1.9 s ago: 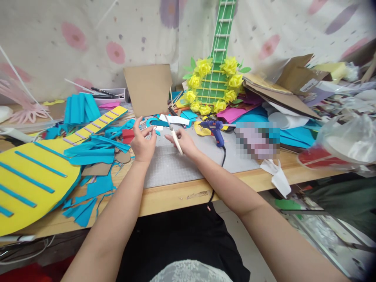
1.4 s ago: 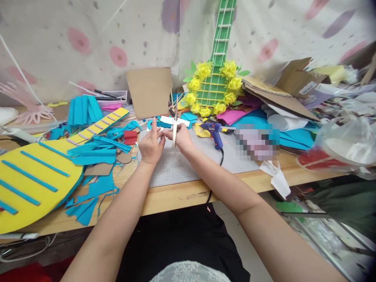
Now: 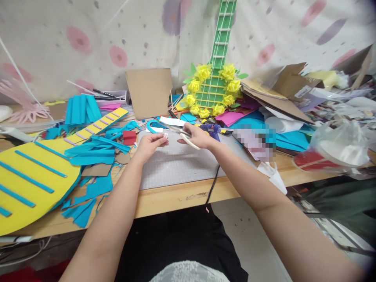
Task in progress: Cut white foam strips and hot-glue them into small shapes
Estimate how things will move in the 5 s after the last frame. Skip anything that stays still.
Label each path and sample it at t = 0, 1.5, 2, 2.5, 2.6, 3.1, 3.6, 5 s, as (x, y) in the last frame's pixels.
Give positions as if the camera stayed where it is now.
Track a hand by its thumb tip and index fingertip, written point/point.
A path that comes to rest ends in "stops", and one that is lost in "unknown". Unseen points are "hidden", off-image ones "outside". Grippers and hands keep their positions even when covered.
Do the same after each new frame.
thin white foam sliver: (165, 136) (165, 137) (165, 137) (165, 136) (165, 135) (156, 135) (151, 141) (143, 134)
left hand: (168, 138)/(168, 137) (168, 138)/(167, 138) (168, 139)/(168, 139) (168, 138)/(167, 139) (168, 138)/(167, 138) (156, 132)/(155, 133) (153, 144)/(150, 144) (147, 135)/(143, 131)
right hand: (177, 141)/(185, 134) (177, 146)/(184, 136) (177, 145)/(184, 136) (180, 139)/(188, 134) (181, 138)/(189, 133) (185, 140)/(187, 136) stops

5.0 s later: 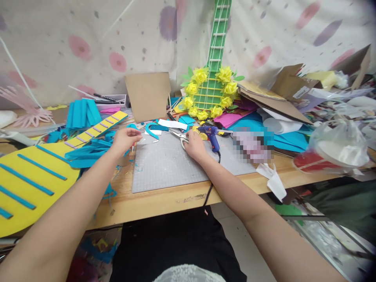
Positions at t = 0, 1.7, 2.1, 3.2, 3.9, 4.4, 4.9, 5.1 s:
white-handled scissors: (180, 137) (191, 139) stops
thin white foam sliver: (142, 137) (154, 143) (154, 143) (154, 143) (154, 143) (151, 138) stops
left hand: (146, 138)/(141, 134) (125, 135)/(126, 129) (132, 137)/(133, 133) (132, 132)/(134, 129) (142, 135)/(143, 131) (149, 141)/(149, 140) (147, 132)/(142, 129) (151, 132)/(148, 127)
right hand: (185, 142)/(185, 136) (159, 134)/(159, 131) (159, 132)/(158, 127) (152, 131)/(151, 127) (158, 131)/(156, 129) (160, 127)/(157, 124) (165, 130)/(161, 125) (164, 134)/(161, 129)

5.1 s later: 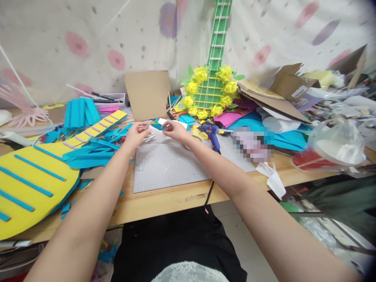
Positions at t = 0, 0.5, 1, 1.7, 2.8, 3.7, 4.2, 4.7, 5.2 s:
short white foam rectangle: (156, 132) (157, 135) (153, 133) (136, 125) (168, 150) stops
left hand: (151, 131)/(148, 126) (153, 130)/(148, 127) (148, 130)/(145, 125) (129, 122)/(126, 117) (156, 139)/(153, 142) (149, 138)/(150, 139) (145, 134)/(145, 140) (150, 136)/(148, 137) (147, 135)/(146, 135)
right hand: (164, 133)/(162, 129) (158, 135)/(158, 130) (159, 135)/(159, 130) (158, 125)/(157, 122) (171, 128)/(168, 126) (170, 130)/(166, 128) (169, 131)/(165, 127) (171, 131)/(166, 128) (174, 132)/(169, 127)

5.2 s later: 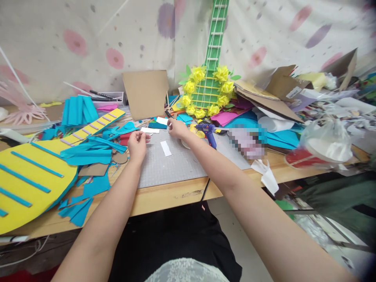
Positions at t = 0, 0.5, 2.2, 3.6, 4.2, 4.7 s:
blue hot glue gun: (207, 131) (207, 131) (213, 123) (173, 134) stops
right hand: (172, 131)/(167, 126) (172, 131)/(168, 126) (207, 123)/(207, 127) (168, 138)/(170, 136) stops

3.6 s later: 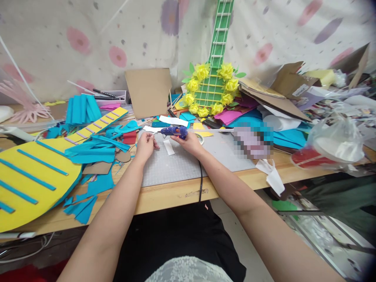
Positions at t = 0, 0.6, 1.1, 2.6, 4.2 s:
blue hot glue gun: (176, 132) (176, 132) (177, 131) (215, 127) (214, 130)
right hand: (171, 137)/(173, 135) (172, 136)/(173, 135) (172, 135)/(175, 133) (209, 129)/(212, 135) (169, 141)/(166, 135)

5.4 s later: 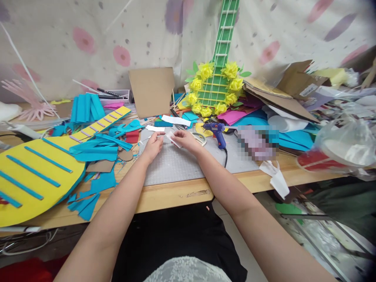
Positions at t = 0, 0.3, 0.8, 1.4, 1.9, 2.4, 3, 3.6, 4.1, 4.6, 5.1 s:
right hand: (170, 137)/(173, 139) (170, 137)/(172, 138) (170, 137)/(172, 138) (170, 136)/(172, 136) (172, 133)/(174, 134) (169, 130)/(175, 135) (171, 133)/(176, 132) (169, 133)/(174, 132) (181, 120)/(183, 127) (181, 120)/(185, 128) (174, 127)/(174, 127)

